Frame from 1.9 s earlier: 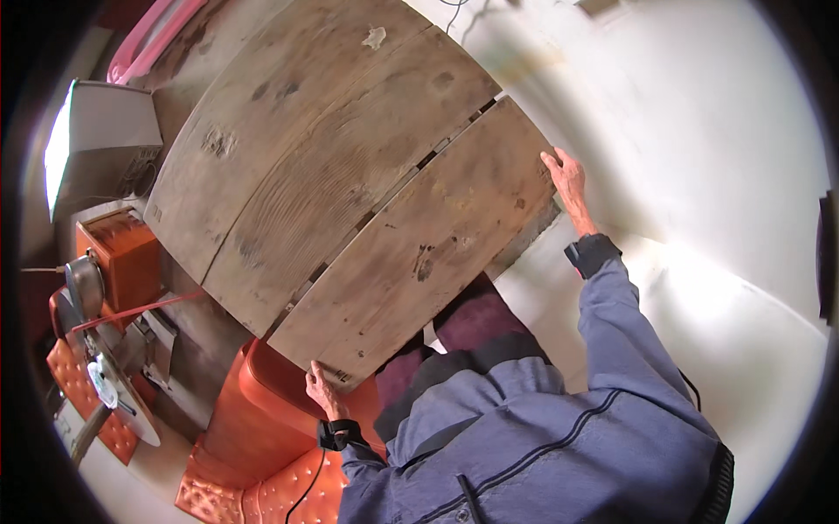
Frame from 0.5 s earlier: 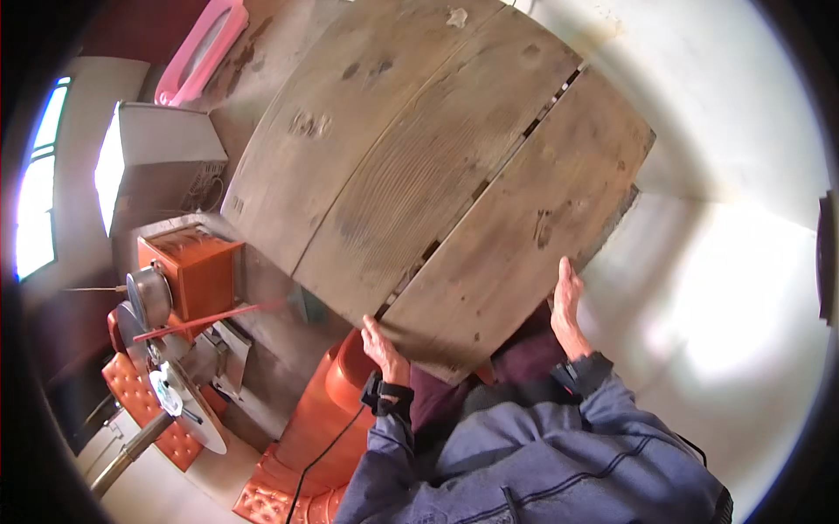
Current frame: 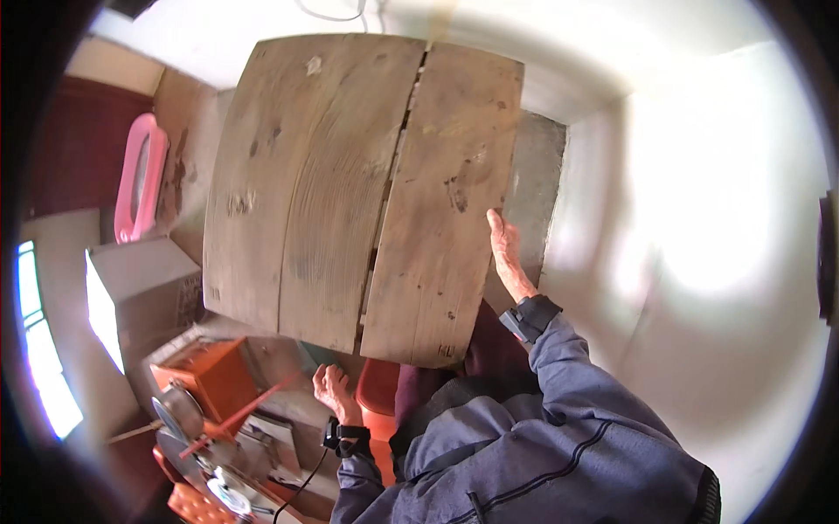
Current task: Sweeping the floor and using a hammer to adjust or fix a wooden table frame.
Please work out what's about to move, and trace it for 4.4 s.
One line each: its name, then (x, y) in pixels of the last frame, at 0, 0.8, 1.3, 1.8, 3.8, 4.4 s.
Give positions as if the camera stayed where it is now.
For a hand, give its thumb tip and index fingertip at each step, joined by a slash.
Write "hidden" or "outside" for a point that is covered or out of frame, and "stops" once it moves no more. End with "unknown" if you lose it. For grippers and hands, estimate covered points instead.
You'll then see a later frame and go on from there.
wooden table: (351, 190) (355, 171) (355, 156) (361, 163) (278, 231) (278, 231)
left hand: (330, 368)/(324, 364) (202, 187)/(199, 197) (211, 143)/(212, 148) (226, 151)/(227, 156) (376, 440)/(383, 438) (377, 448)/(384, 444)
right hand: (493, 211)/(491, 225) (468, 316)/(456, 320) (464, 316)/(463, 311) (474, 323)/(458, 330) (536, 221)/(551, 228) (249, 251)/(240, 236)

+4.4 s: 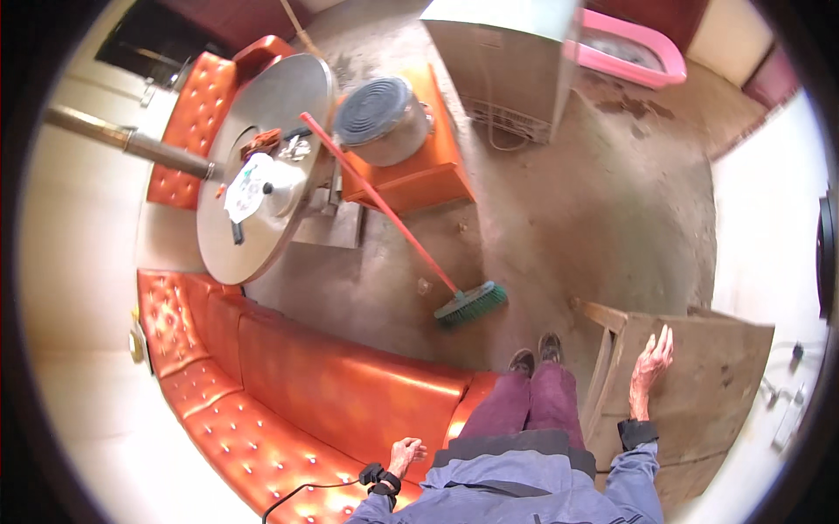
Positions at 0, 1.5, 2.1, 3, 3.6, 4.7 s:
left hand: (418, 441)/(420, 441) (395, 450)/(398, 451) (311, 396)/(317, 393) (244, 373)/(249, 373) (215, 342)/(218, 343) (195, 273)/(199, 274)
right hand: (652, 341)/(666, 330) (484, 321)/(492, 318) (245, 274)/(247, 272) (236, 247)/(239, 247) (218, 253)/(219, 254) (276, 225)/(282, 223)

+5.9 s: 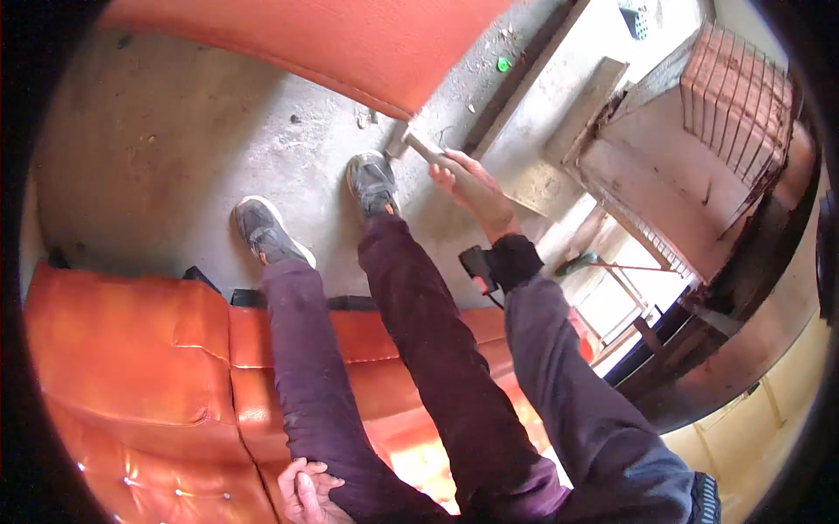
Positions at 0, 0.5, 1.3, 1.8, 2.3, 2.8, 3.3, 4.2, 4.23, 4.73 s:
hammer with wooden handle: (446, 164) (416, 217) outside (500, 470) (550, 475) (469, 485) (414, 483) (471, 430) (474, 428) (542, 395)
left hand: (300, 476)/(300, 459) (309, 470)/(310, 454) outside (569, 463)/(546, 446) (597, 472)/(581, 457) (595, 459)/(582, 448) (611, 442)/(600, 429) (629, 391)/(620, 384) (631, 388)/(622, 382) (658, 341)/(651, 337)
right hand: (447, 151)/(430, 160) (392, 190)/(390, 192) outside (532, 502)/(528, 490) (562, 499)/(564, 479) (495, 490)/(487, 496) (451, 477)/(442, 480) (500, 425)/(495, 426) (502, 424)/(496, 425) (566, 393)/(562, 393)

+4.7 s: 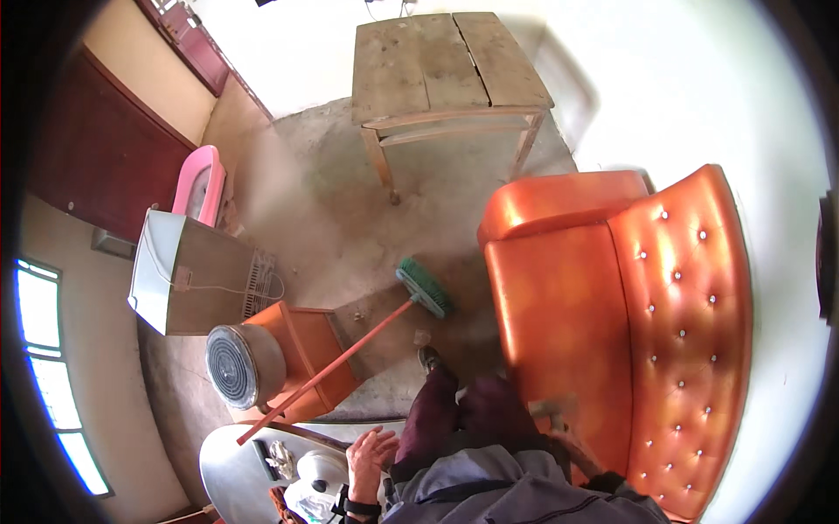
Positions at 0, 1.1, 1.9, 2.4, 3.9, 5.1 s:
wooden table: (443, 63) (443, 63) (443, 63) (443, 63) (443, 63) (403, 48)
hammer with wooden handle: (564, 435) (582, 157) (557, 138) (542, 28) (583, 117) (559, 165)
left hand: (370, 435)/(381, 429) (364, 243)/(366, 245) (395, 103)/(392, 103) (440, 79)/(435, 68) (531, 84)/(536, 78) (497, 85)/(491, 79)
right hand: (550, 432)/(550, 438) (571, 143)/(575, 145) (552, 130)/(558, 129) (532, 26)/(540, 26) (576, 113)/(579, 119) (555, 162)/(556, 166)

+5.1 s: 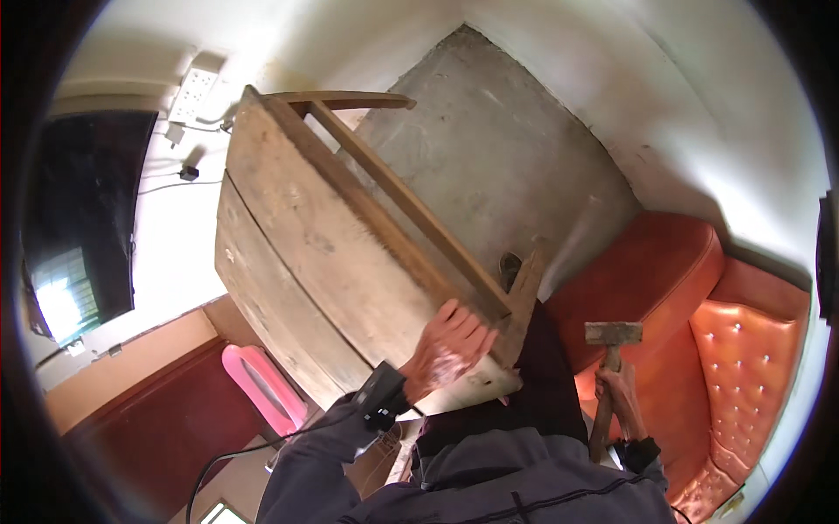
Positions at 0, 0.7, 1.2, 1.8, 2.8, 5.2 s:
wooden table: (302, 282) (285, 341) (286, 348) (295, 367) (301, 333) (292, 329)
hammer with wooden handle: (610, 373) (577, 344) (570, 323) (516, 344) (443, 283) (288, 426)
left hand: (489, 335)/(475, 337) (348, 418)/(297, 407) (325, 433)/(306, 434) (278, 425)/(290, 431) (325, 399)/(315, 405) (330, 425)/(347, 426)
right hand: (603, 371)/(605, 373) (564, 350)/(566, 345) (557, 325)/(559, 321) (508, 356)/(508, 345) (444, 302)/(450, 286) (290, 426)/(288, 427)

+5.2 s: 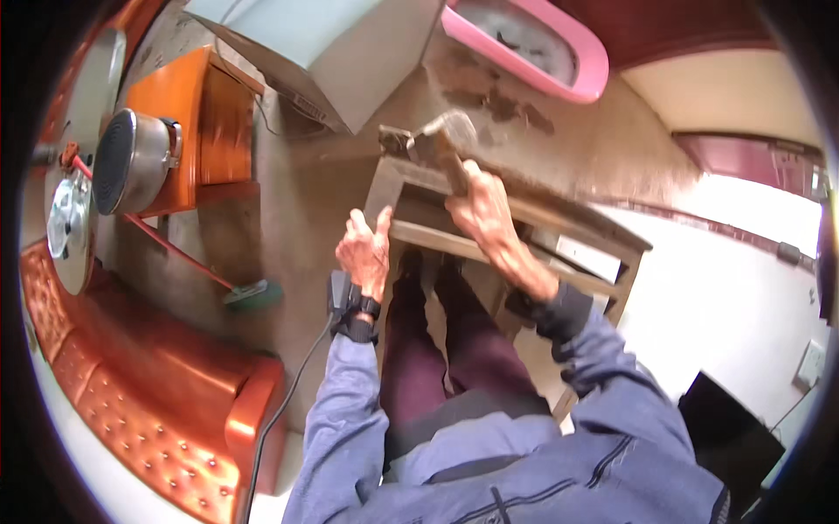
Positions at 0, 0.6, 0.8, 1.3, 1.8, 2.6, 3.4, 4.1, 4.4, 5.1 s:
wooden table: (511, 229) (498, 226) (498, 216) (491, 210) (487, 215) (500, 231) (557, 203) (548, 182) (559, 199) (562, 214)
hammer with wooden handle: (465, 183) (470, 166) (415, 200) (588, 157) (669, 206) (592, 279) (628, 295) (627, 310) (621, 298) (664, 303)
left hand: (387, 212)/(362, 223) (384, 209)/(365, 222) (382, 214)/(364, 225) (379, 210)/(362, 222) (370, 212)/(353, 224) (365, 209)/(341, 198) (524, 179)/(511, 189) (525, 190)/(522, 194) (523, 182)/(515, 192) (522, 171)/(509, 181)
right hand: (460, 193)/(465, 177) (449, 159)/(448, 149) (412, 200)/(416, 190) (551, 174)/(558, 167) (652, 205)/(645, 217) (572, 278)/(588, 271) (619, 292)/(621, 293) (615, 303)/(618, 303) (609, 293)/(612, 295) (672, 301)/(673, 300)

